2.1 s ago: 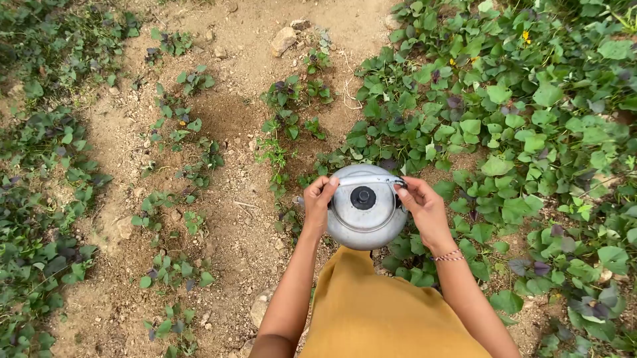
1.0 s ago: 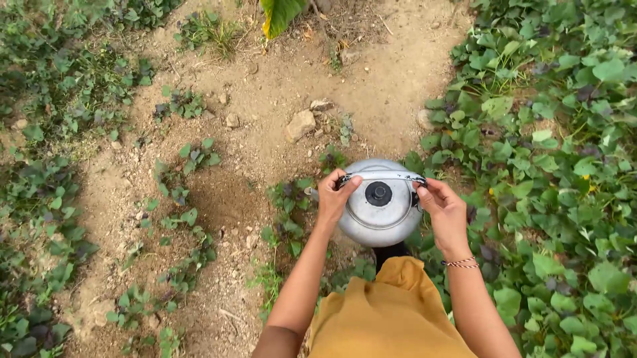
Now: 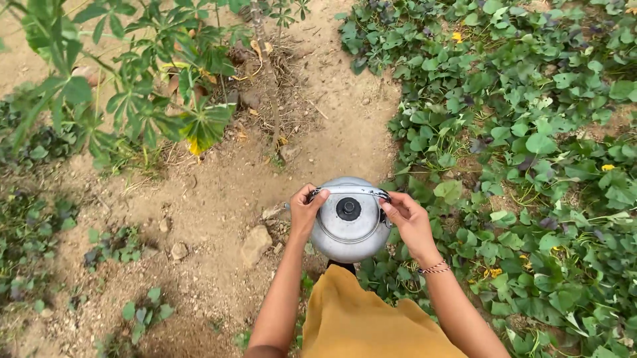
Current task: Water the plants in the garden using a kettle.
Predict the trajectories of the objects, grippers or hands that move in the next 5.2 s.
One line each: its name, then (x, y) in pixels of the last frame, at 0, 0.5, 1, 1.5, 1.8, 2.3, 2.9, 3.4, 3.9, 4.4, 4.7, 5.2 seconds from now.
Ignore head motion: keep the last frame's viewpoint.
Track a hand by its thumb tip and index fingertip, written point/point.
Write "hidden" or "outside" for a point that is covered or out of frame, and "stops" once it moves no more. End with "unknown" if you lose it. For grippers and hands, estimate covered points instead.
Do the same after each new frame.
silver metal kettle: (349, 220) (323, 111) (333, 50) outside outside outside outside outside outside outside outside outside
metal kettle lid with black knob: (348, 211) (323, 109) (333, 45) outside outside outside outside outside outside outside outside outside
left hand: (326, 192)/(317, 202) (308, 94)/(301, 102) (317, 34)/(310, 45) outside outside outside outside outside outside outside outside outside
right hand: (386, 206)/(385, 196) (355, 105)/(354, 98) (360, 37)/(360, 31) outside outside outside outside outside outside outside outside outside

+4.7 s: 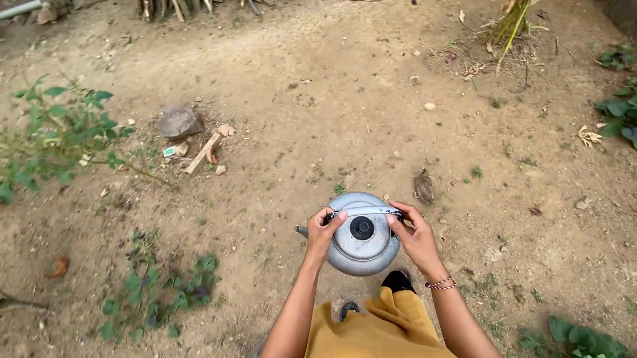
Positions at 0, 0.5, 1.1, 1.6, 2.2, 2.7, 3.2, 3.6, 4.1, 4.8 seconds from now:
silver metal kettle: (361, 235) (404, 124) (431, 31) outside outside outside outside outside outside outside
metal kettle lid with black knob: (361, 230) (404, 120) (433, 25) outside outside outside outside outside outside outside
left hand: (344, 214)/(337, 223) (377, 109)/(378, 121) (408, 20)/(408, 28) outside outside outside outside outside outside outside
right hand: (389, 219)/(389, 204) (426, 104)/(422, 99) (460, 6)/(456, 7) outside outside outside outside outside outside outside

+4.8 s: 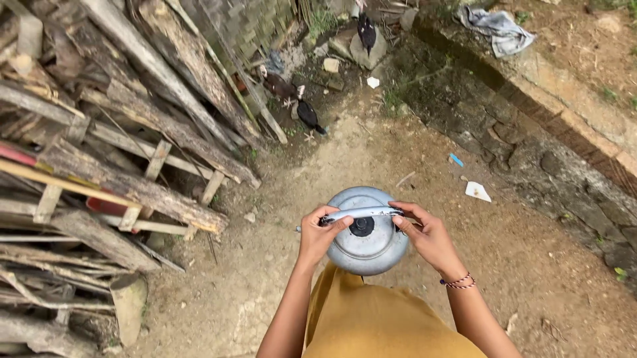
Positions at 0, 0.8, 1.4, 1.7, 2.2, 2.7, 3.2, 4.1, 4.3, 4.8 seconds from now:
silver metal kettle: (364, 232) (356, 33) outside outside outside outside outside outside outside outside
metal kettle lid with black knob: (362, 227) (355, 28) outside outside outside outside outside outside outside outside
left hand: (349, 219)/(342, 218) (345, 19)/(337, 26) outside outside outside outside outside outside outside outside
right hand: (395, 219)/(390, 206) (380, 17)/(378, 13) outside outside outside outside outside outside outside outside

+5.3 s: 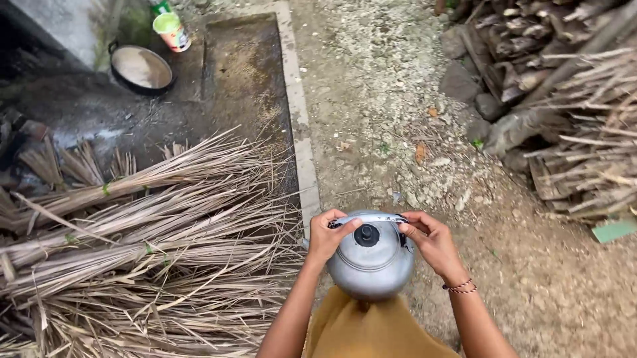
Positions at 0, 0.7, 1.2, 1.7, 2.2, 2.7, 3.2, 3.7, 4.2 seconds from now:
silver metal kettle: (369, 255) (327, 99) (299, 44) outside outside outside outside outside outside
metal kettle lid with black knob: (367, 239) (326, 96) (296, 38) outside outside outside outside outside outside
left hand: (358, 222)/(351, 224) (318, 82)/(312, 87) (286, 27)/(282, 36) outside outside outside outside outside outside
right hand: (402, 228)/(400, 219) (354, 82)/(353, 78) (317, 21)/(314, 19) outside outside outside outside outside outside

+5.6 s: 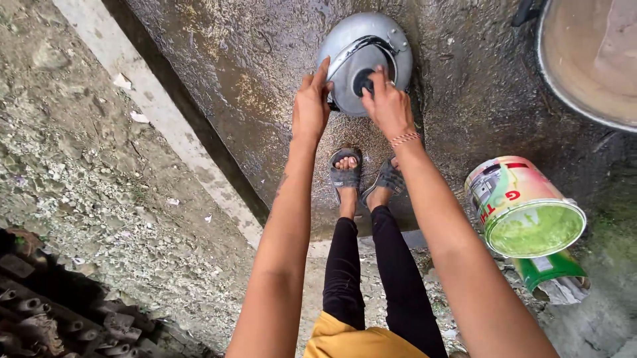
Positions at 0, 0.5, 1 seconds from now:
silver metal kettle: (365, 62) (361, 81) (361, 81)
metal kettle lid with black knob: (364, 80) (426, 108) (383, 240)
left hand: (318, 98)/(328, 58) (329, 101)/(294, 83) (402, 298)/(381, 265)
right hand: (365, 92)/(374, 76) (439, 122)/(437, 116) (407, 245)/(408, 225)

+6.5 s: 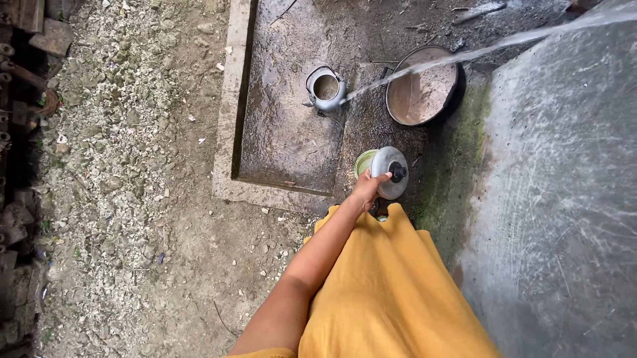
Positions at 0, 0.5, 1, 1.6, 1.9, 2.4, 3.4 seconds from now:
silver metal kettle: (326, 89) (326, 89) (326, 89) (326, 89) (324, 95) (318, 103) (297, 86)
metal kettle lid with black knob: (389, 173) (370, 180) (336, 167) (296, 138) (293, 149) (300, 143) (315, 130)
left hand: (391, 173)/(387, 166) (370, 182)/(366, 174) (335, 169)/(334, 162) (295, 141)/(293, 141) (293, 151)/(292, 153) (299, 145)/(298, 146) (310, 134)/(311, 127)

